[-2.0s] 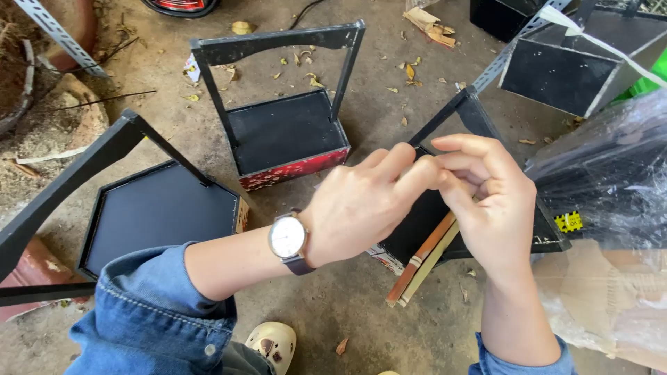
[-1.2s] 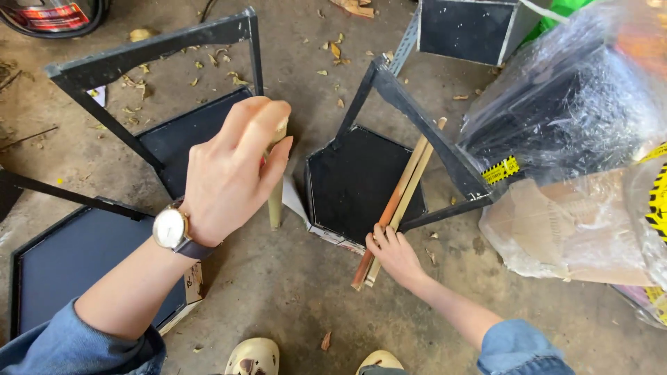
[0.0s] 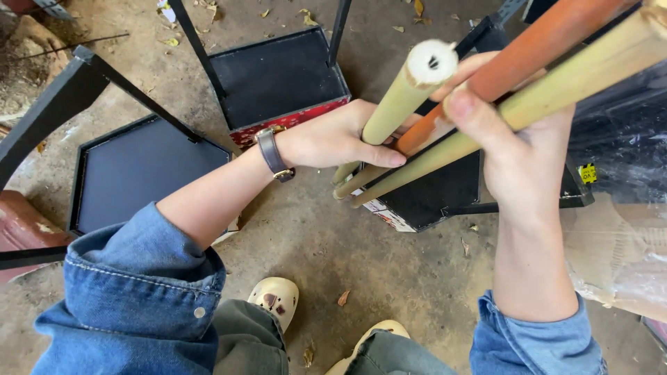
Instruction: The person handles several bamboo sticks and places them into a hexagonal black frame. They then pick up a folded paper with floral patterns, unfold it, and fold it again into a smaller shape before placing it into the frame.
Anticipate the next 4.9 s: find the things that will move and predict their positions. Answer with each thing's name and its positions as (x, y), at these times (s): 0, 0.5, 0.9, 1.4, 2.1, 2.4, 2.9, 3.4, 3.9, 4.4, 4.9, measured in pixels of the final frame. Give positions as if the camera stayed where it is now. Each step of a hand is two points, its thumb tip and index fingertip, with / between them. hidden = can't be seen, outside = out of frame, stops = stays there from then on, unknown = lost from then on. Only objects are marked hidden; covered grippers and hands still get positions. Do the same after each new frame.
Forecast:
green bamboo stick: (384, 123) (356, 122) (327, 107) (311, 94) (375, 116) (367, 136) (365, 144) (359, 140) (356, 138) (418, 103) (404, 126)
pair of reddish and tan bamboo sticks: hidden (375, 111) (370, 90) (362, 94) (423, 117) (413, 135) (417, 132) (412, 136) (410, 129) (480, 99) (452, 133)
black hexagonal wooden basket with handle: (432, 187) (432, 187) (432, 187) (428, 128) (418, 123) stops
floral patterned paper: (386, 214) (386, 214) (386, 214) (388, 179) (446, 170) stops
left hand: (402, 164)/(421, 144) (381, 162)/(383, 151) (359, 134)/(363, 115) (347, 111)/(346, 98) (409, 148)/(409, 126) (399, 170)/(401, 153) (393, 176)/(400, 156) (392, 156)/(393, 135) (394, 155)/(390, 134) (460, 120)/(466, 93) (420, 162)/(423, 145)
right hand: (448, 90)/(448, 89) (362, 141)/(370, 100) (491, 101)/(547, 64) (505, 48)/(530, 35) (355, 179)/(362, 157) (347, 190)/(349, 173) (341, 191)/(341, 157) (335, 199)/(338, 196) (335, 200)/(339, 194) (378, 156)/(381, 132) (365, 175)/(368, 156)

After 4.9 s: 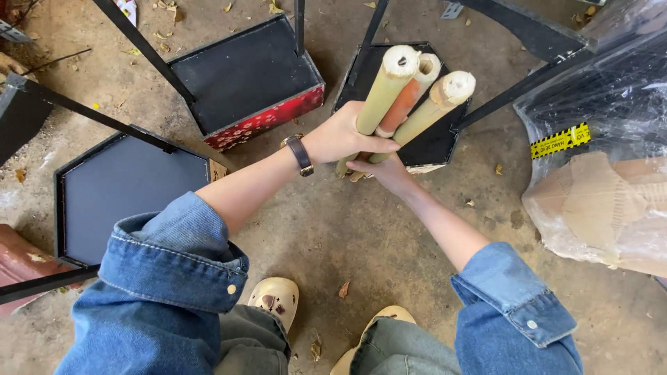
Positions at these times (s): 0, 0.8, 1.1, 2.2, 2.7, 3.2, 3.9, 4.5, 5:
green bamboo stick: (373, 112) (263, 193) (234, 173) (251, 87) (227, 78) (228, 59) (232, 49) (259, 62) (259, 62)
pair of reddish and tan bamboo sticks: (406, 117) (302, 194) (285, 161) (276, 80) (286, 64) (292, 57) stops
left hand: (395, 148)/(396, 130) (328, 242)/(325, 233) (318, 218)/(319, 213) (293, 117)/(287, 121) (262, 103)/(270, 116) (300, 156)/(298, 159) (287, 144)/(287, 147) (318, 214)/(326, 228) (320, 218)/(325, 227)
right hand: (349, 167)/(349, 146) (289, 203)/(291, 196) (263, 145)/(273, 139) (288, 159)/(295, 163) (292, 158)/(297, 161) (299, 148)/(296, 158) (289, 147)/(299, 151) (404, 128)/(398, 130) (401, 170)/(412, 142)

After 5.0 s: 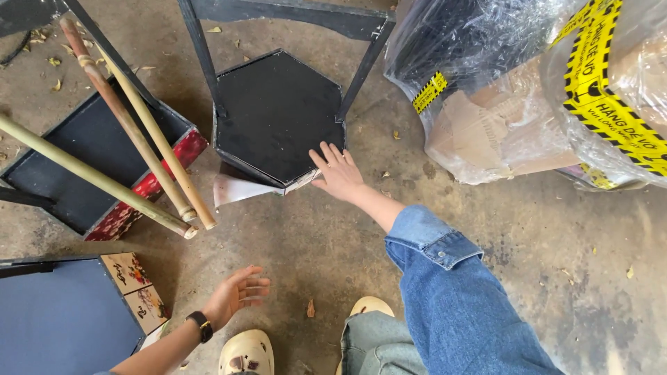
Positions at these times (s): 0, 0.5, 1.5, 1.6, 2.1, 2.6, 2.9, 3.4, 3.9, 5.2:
black hexagonal wooden basket with handle: (278, 120) (278, 120) (288, 131) (297, 140) (320, 191) (318, 173) (304, 160) (301, 156) (304, 157) (284, 126)
floral patterned paper: (266, 190) (266, 190) (299, 199) (313, 207) (335, 234) (332, 203) (324, 188) (313, 179) (309, 180) (286, 141)
left hand: (251, 266)/(263, 269) (250, 192)/(261, 204) (241, 175)/(237, 182) (249, 170)/(240, 175) (266, 242)/(258, 208) (315, 204)/(290, 184) (297, 180)/(277, 167) (249, 160)/(213, 146) (311, 195)/(282, 166) (256, 140)/(235, 112)
right hand: (313, 181)/(310, 151) (349, 86)/(369, 66) (358, 82)/(350, 111) (350, 84)/(351, 114) (351, 56)/(355, 104) (351, 50)/(364, 39) (303, 130)/(302, 117) (277, 152)/(300, 136) (274, 157)/(301, 140) (253, 107)/(274, 107)

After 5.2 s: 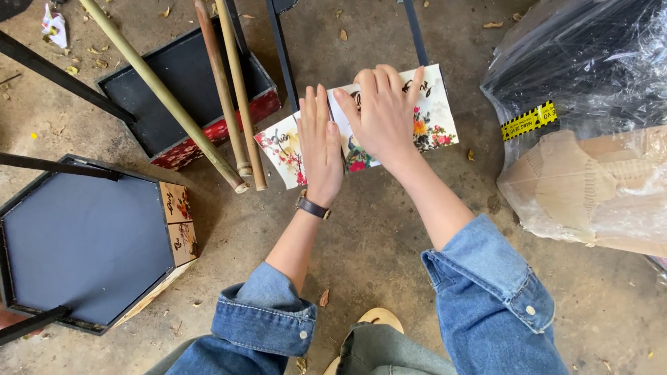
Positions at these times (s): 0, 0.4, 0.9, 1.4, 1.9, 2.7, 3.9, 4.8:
black hexagonal wooden basket with handle: (360, 115) (359, 114) (357, 114) (356, 116) (360, 122) (368, 140) (366, 150) (367, 148)
floral patterned paper: (354, 130) (354, 127) (354, 124) (351, 128) (358, 133) (364, 151) (360, 162) (362, 160)
left hand: (332, 124)/(320, 89) (318, 125)/(303, 95) (299, 134)/(285, 109) (338, 142)/(314, 107) (311, 141)/(297, 111) (322, 144)/(310, 111) (348, 153)/(321, 119) (344, 140)/(313, 103)
right hand: (339, 89)/(359, 94) (336, 82)/(356, 85) (335, 81)/(355, 85) (337, 87)/(357, 91) (333, 97)/(357, 87) (343, 120)/(366, 109) (346, 137)/(369, 125) (350, 132)/(369, 123)

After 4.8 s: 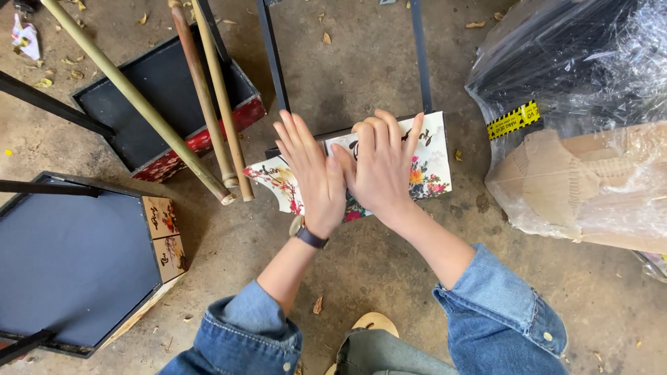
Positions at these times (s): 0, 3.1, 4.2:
black hexagonal wooden basket with handle: (354, 158) (333, 144) (328, 223)
floral patterned paper: (349, 172) (320, 110) (383, 227)
left hand: (330, 153)/(297, 115) outside/(436, 371) (359, 186)/(352, 195)
right hand: (336, 144)/(355, 133) (340, 154)/(311, 81) (398, 283)/(404, 190)

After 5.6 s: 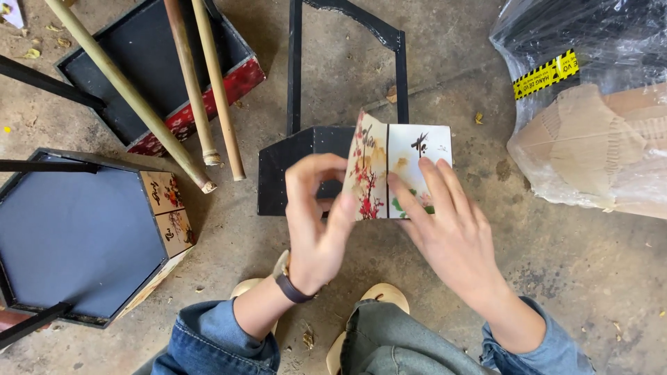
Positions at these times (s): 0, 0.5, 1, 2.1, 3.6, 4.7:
floral patterned paper: (396, 170) (407, 167) (401, 171) (399, 175) (461, 212) (506, 174)
left hand: (355, 197)/(339, 161) (366, 201)/(387, 175) (356, 207)/(378, 180) (352, 184)/(369, 150) (466, 223)/(444, 163) (490, 241)/(504, 213)
right hand: (405, 219)/(395, 179) (414, 212)/(389, 190) (411, 215)/(385, 191) (412, 227)/(444, 166) (485, 203)/(521, 143) (526, 189)/(562, 156)

